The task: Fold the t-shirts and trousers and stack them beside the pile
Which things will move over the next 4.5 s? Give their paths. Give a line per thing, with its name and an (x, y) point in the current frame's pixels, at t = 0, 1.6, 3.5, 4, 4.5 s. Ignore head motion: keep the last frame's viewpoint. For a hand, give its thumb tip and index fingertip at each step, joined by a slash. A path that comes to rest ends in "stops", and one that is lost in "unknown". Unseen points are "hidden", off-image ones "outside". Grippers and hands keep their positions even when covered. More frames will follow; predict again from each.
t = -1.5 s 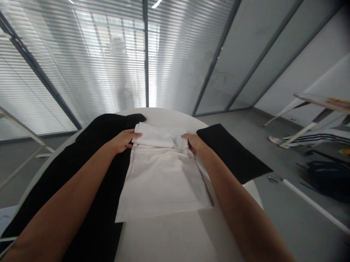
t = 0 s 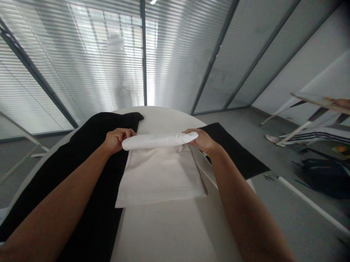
left hand: (128, 136)/(126, 140) (140, 139)/(133, 143) (132, 135)/(127, 140) (131, 136)/(128, 141) (132, 133)/(129, 136)

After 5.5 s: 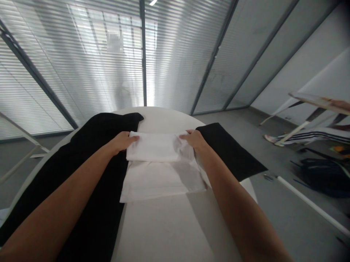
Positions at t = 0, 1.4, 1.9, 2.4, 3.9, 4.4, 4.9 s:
white t-shirt: (162, 164) (160, 158) (158, 159) (160, 167) (157, 187) (200, 165) (216, 162)
left hand: (141, 138)/(138, 140) (145, 141)/(142, 145) (136, 137)/(136, 143) (128, 138)/(131, 140) (138, 169)/(137, 154) (130, 169)/(131, 153) (129, 168)/(133, 157)
right hand: (180, 137)/(182, 134) (172, 139)/(174, 144) (177, 141)/(178, 145) (187, 159)/(188, 161) (161, 152)/(167, 156) (205, 122)/(201, 129) unknown

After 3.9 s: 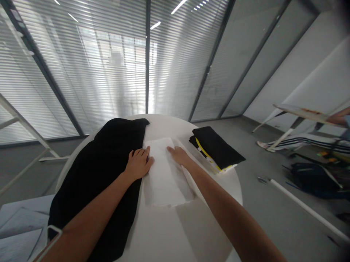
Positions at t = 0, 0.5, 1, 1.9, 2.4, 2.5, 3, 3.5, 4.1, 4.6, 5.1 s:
white t-shirt: (165, 172) (195, 148) (206, 149) (221, 151) stops
left hand: (152, 157)/(150, 147) (144, 158)/(144, 147) (144, 158)/(145, 151) (144, 158)/(145, 152) (142, 157)/(145, 151) (143, 157)/(146, 151) (143, 155)/(145, 151) (133, 148)/(135, 148) (99, 150)/(91, 148) (111, 147)/(110, 143) (124, 150)/(123, 146)
right hand: (167, 146)/(171, 151) (197, 121)/(195, 127) unknown

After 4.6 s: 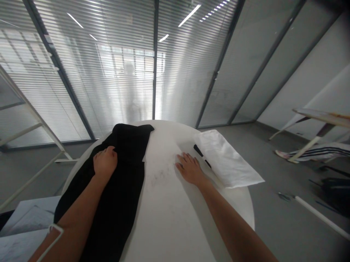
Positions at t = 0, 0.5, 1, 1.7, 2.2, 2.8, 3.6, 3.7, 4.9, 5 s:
black t-shirt with pink print: (107, 185) (108, 183) (110, 181) (121, 181) (121, 182) (130, 181) (131, 182) (132, 182) (135, 182) (135, 182)
left hand: (114, 152)/(114, 148) (126, 155)/(126, 151) (144, 142)/(145, 139) (178, 160)/(180, 152) (160, 179)/(156, 183) (162, 158)/(164, 161) (169, 194)/(170, 194) (170, 198)/(171, 197) (151, 165)/(155, 163) (152, 165)/(156, 163)
right hand: (178, 164)/(178, 156) (178, 164)/(178, 156) (178, 164)/(178, 156) (182, 164)/(180, 156) (172, 169)/(172, 160) (196, 165)/(188, 160) (194, 190)/(174, 174) (196, 190)/(175, 174) (193, 170)/(187, 161) (185, 163)/(180, 156)

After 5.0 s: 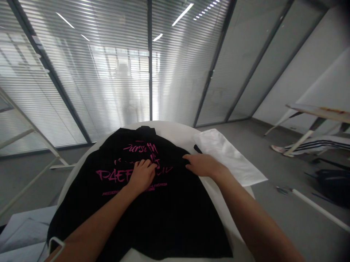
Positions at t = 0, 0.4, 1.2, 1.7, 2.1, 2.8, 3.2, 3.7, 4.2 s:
black t-shirt with pink print: (136, 188) (134, 186) (135, 185) (141, 182) stops
left hand: (153, 169)/(156, 167) (156, 171)/(160, 169) (148, 156)/(151, 156) (129, 142)/(128, 139) (110, 138)/(109, 135) (144, 145)/(142, 140) (143, 144)/(141, 140) (143, 144)/(140, 141) (126, 141)/(119, 141)
right hand: (187, 166)/(182, 159) (157, 146)/(161, 144) (162, 145)/(164, 142) (164, 147)/(165, 140) (176, 138)/(177, 137) (165, 145)/(166, 144) (180, 130)/(183, 124) (160, 142)/(164, 136) (167, 143)/(172, 139)

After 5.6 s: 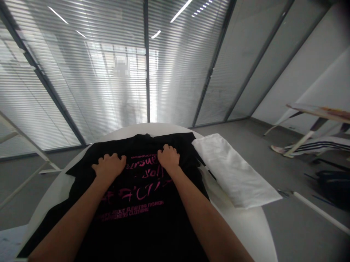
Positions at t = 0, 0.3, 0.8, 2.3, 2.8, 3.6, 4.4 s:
left hand: (124, 156)/(118, 159) (127, 145)/(121, 145) (126, 146)/(121, 142) (130, 148)/(128, 143) (128, 154)/(128, 152) (128, 162)/(127, 162) (128, 161)/(127, 161)
right hand: (162, 151)/(164, 149) (164, 145)/(165, 141) (167, 144)/(168, 135) (157, 139)/(155, 136) (158, 162)/(155, 158) (158, 164)/(155, 157) (156, 161)/(155, 158)

